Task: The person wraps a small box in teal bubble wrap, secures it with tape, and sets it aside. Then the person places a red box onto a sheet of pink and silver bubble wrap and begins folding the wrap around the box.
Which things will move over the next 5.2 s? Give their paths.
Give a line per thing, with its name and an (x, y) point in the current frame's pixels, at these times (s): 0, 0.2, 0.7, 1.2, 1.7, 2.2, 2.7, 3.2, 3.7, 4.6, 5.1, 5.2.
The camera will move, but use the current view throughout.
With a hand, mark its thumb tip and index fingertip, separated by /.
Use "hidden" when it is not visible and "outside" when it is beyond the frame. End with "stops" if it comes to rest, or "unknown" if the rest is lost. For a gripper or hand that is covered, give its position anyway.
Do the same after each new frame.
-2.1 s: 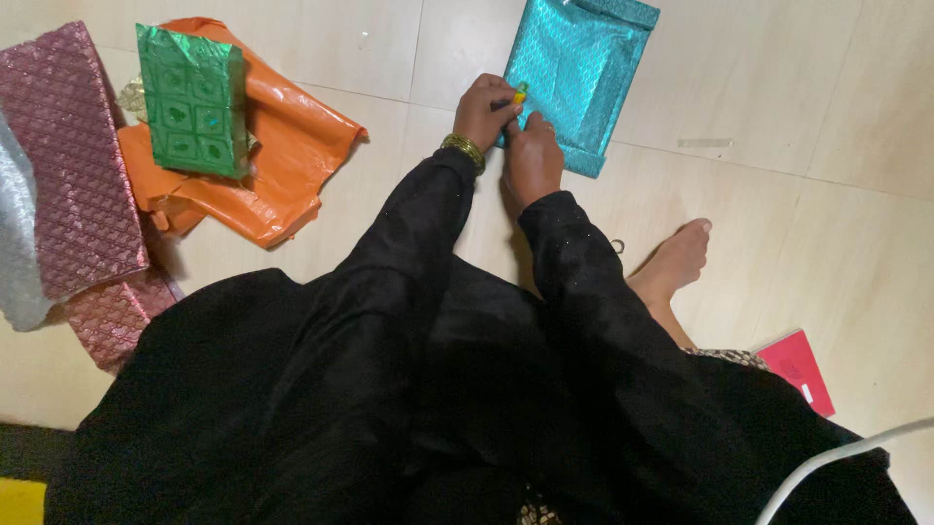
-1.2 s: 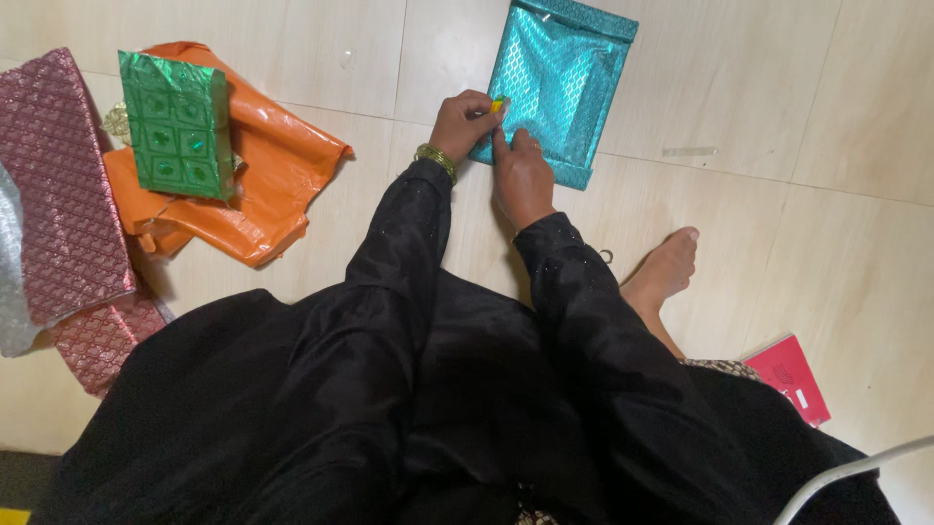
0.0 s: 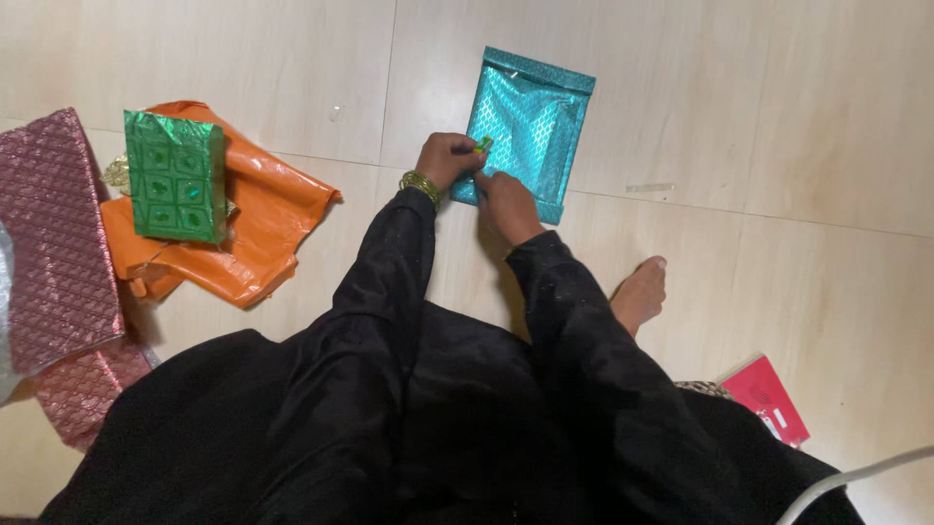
small metal scissors: (569, 285) (569, 285) (520, 316) (529, 297) (522, 271) (513, 269) (519, 239) (490, 185) (489, 177) stops
right hand: (482, 195)/(478, 181) (525, 206)/(517, 196) (554, 297)/(550, 289) (542, 284)/(545, 280) (527, 276)/(524, 264) (528, 269)/(532, 260) (521, 243)/(516, 232) (499, 204)/(508, 188) (495, 197)/(506, 183) (502, 192)/(506, 182) stops

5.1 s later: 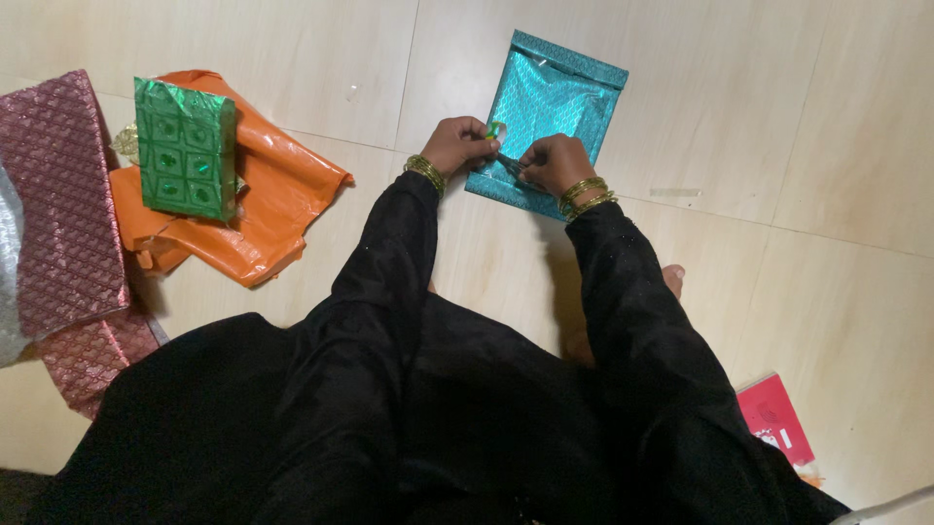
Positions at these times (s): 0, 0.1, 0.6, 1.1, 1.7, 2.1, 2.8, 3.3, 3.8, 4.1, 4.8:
teal foil-wrapped package: (547, 127) (547, 127) (547, 127) (547, 127) (547, 127) (547, 127) (547, 127) (547, 127) (547, 127) (532, 130) (518, 155)
small roll of clear tape: (495, 131) (495, 132) (494, 109) (569, 124) (622, 148) (637, 159) (640, 166) (635, 164) (644, 162) stops
small metal scissors: (511, 163) (511, 164) (515, 184) (522, 315) stops
left hand: (496, 146)/(489, 141) (497, 145)/(488, 141) (492, 118)/(489, 117) (553, 124)/(551, 136) (574, 148)/(573, 134) (565, 146)/(567, 134) (563, 146)/(564, 136) (546, 133)/(548, 120) (478, 142)/(473, 136) (486, 156)/(475, 145) (480, 212)/(483, 211)
right hand: (522, 175)/(524, 165) (521, 179)/(524, 166) (523, 199)/(529, 187) (600, 144)/(593, 132) (630, 156)/(635, 140) (640, 170)/(650, 160) (645, 172)/(654, 164) (642, 169)/(650, 153) (587, 174)/(605, 166) (573, 166)/(594, 155) (507, 223)/(508, 221)

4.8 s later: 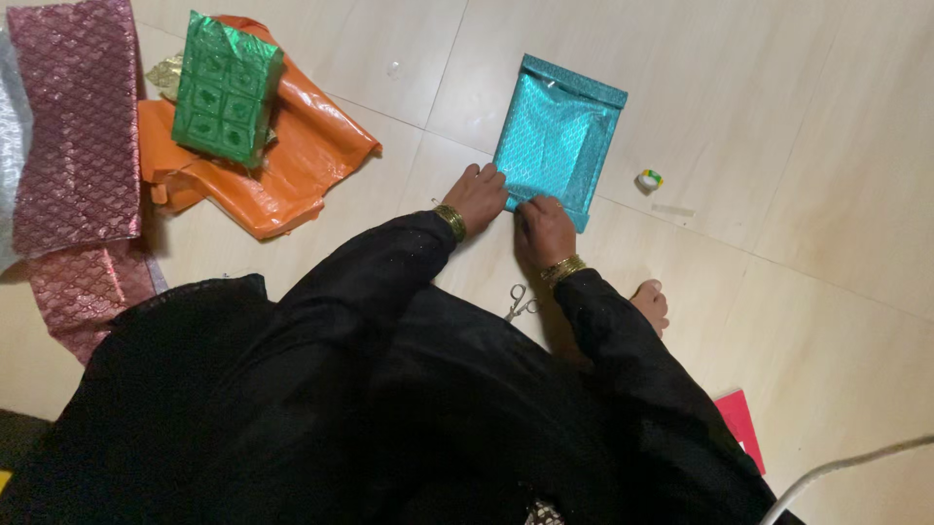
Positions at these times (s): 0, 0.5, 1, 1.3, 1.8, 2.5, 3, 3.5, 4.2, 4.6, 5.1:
teal foil-wrapped package: (556, 143) (568, 142) (567, 140) (567, 140) (568, 140) (577, 143) (574, 142) (555, 141) (526, 170) (533, 160) (528, 156)
left hand: (490, 204)/(494, 203) (490, 199)/(494, 189) (481, 203)/(501, 167) (488, 196)/(504, 154) (483, 195)/(499, 186) (480, 204)/(496, 198) (483, 215)/(491, 210) (482, 183)/(491, 168) (444, 139)/(455, 128) (427, 150)/(463, 133) (445, 188)/(457, 173)
right hand: (518, 217)/(519, 214) (522, 214)/(523, 210) (519, 217)/(522, 209) (518, 215)/(521, 210) (517, 215)/(521, 208) (518, 214)/(523, 209) (579, 206)/(580, 200) (581, 185)/(604, 170) (556, 231)/(592, 192) (528, 252)/(540, 213) (568, 203)/(569, 196)

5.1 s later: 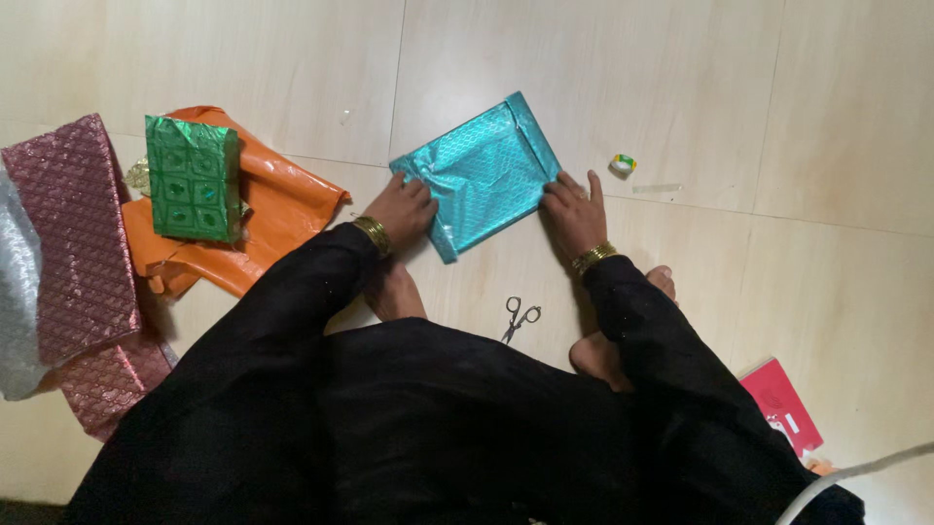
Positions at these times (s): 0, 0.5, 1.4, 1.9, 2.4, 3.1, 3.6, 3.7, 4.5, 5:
teal foil-wrapped package: (479, 175) (504, 159) (505, 148) (500, 156) (502, 155) (504, 153) (505, 150) stops
left hand: (421, 217)/(430, 200) (486, 231)/(502, 211) (491, 226)/(494, 194) (493, 232)/(499, 214) (508, 227)/(503, 215) (515, 224)/(507, 215) (515, 217)/(509, 206) stops
right hand: (544, 206)/(544, 199) (517, 226)/(520, 194) (531, 227)/(526, 192) (534, 219)/(532, 205) (525, 218)/(527, 213) (535, 218)/(536, 214) (542, 207)/(545, 205) (545, 208)/(548, 206) (556, 208)/(559, 203) (538, 220)/(544, 208)

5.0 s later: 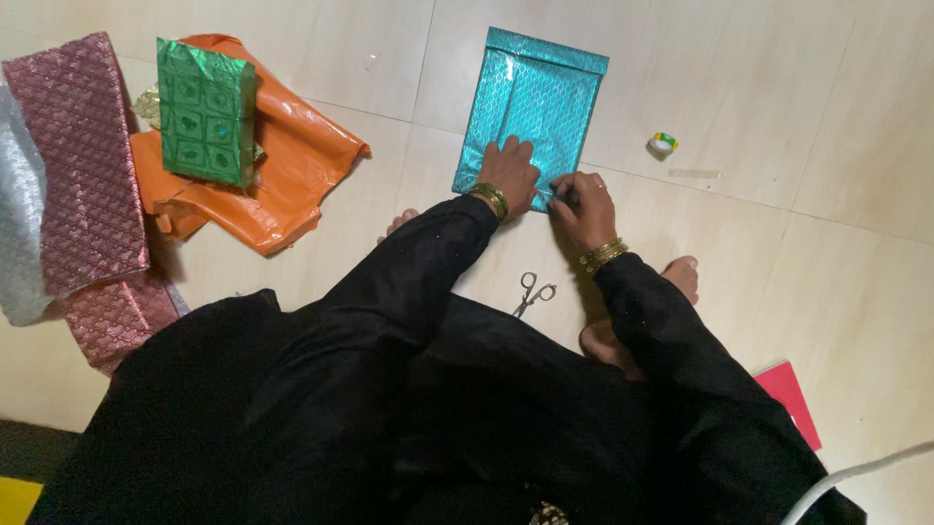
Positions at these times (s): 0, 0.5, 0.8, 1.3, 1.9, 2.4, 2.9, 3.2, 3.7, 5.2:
left hand: (531, 192)/(526, 183) (494, 181)/(496, 174) (526, 202)/(530, 196) (526, 194)/(524, 197) (532, 188)/(530, 185) (537, 187)/(530, 179) (536, 179)/(531, 170) (528, 180)/(530, 173) (528, 174)/(530, 173) (528, 172)/(530, 170)
right hand: (554, 202)/(562, 190) (553, 202)/(568, 194) (552, 201)/(566, 195) (550, 207)/(567, 196) (555, 195)/(571, 190) (556, 188)/(575, 179) (557, 180)/(583, 174) (572, 175)/(589, 172) (557, 195)/(563, 185) (551, 168)/(576, 156)

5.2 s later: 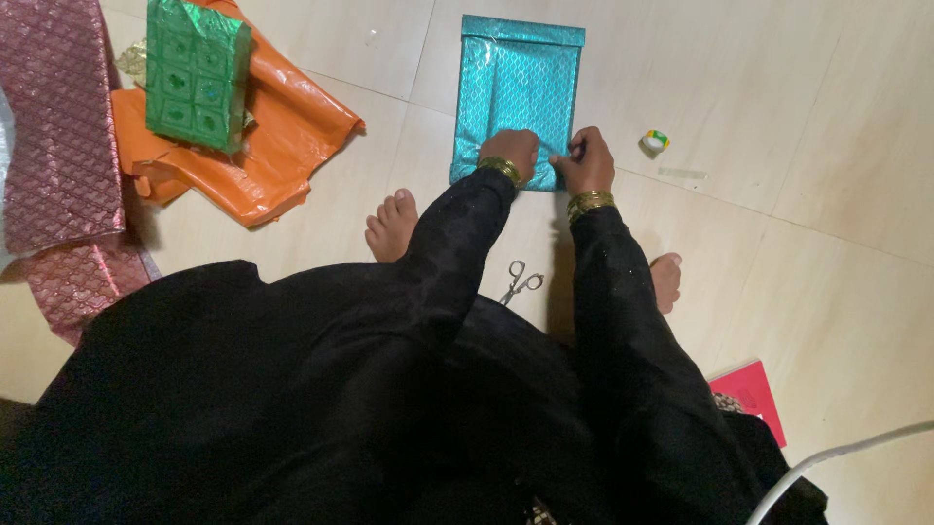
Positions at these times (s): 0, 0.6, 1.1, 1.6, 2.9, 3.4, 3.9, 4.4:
teal foil-wrapped package: (518, 104) (509, 102) (507, 102) (506, 103) (515, 110) (514, 140) stops
left hand: (527, 160)/(528, 159) (527, 160)/(527, 156) (523, 157)/(523, 156) (523, 162)/(522, 161) (466, 129)/(491, 116) (465, 137)/(464, 94) (436, 117)/(421, 98) (442, 181)/(463, 168)
right hand: (550, 159)/(576, 148) (591, 133)/(585, 144) (549, 189)/(546, 180) (548, 197)/(551, 195) (594, 185)/(600, 174) (575, 221)/(592, 204) (598, 195)/(593, 180) (594, 185)/(610, 166)

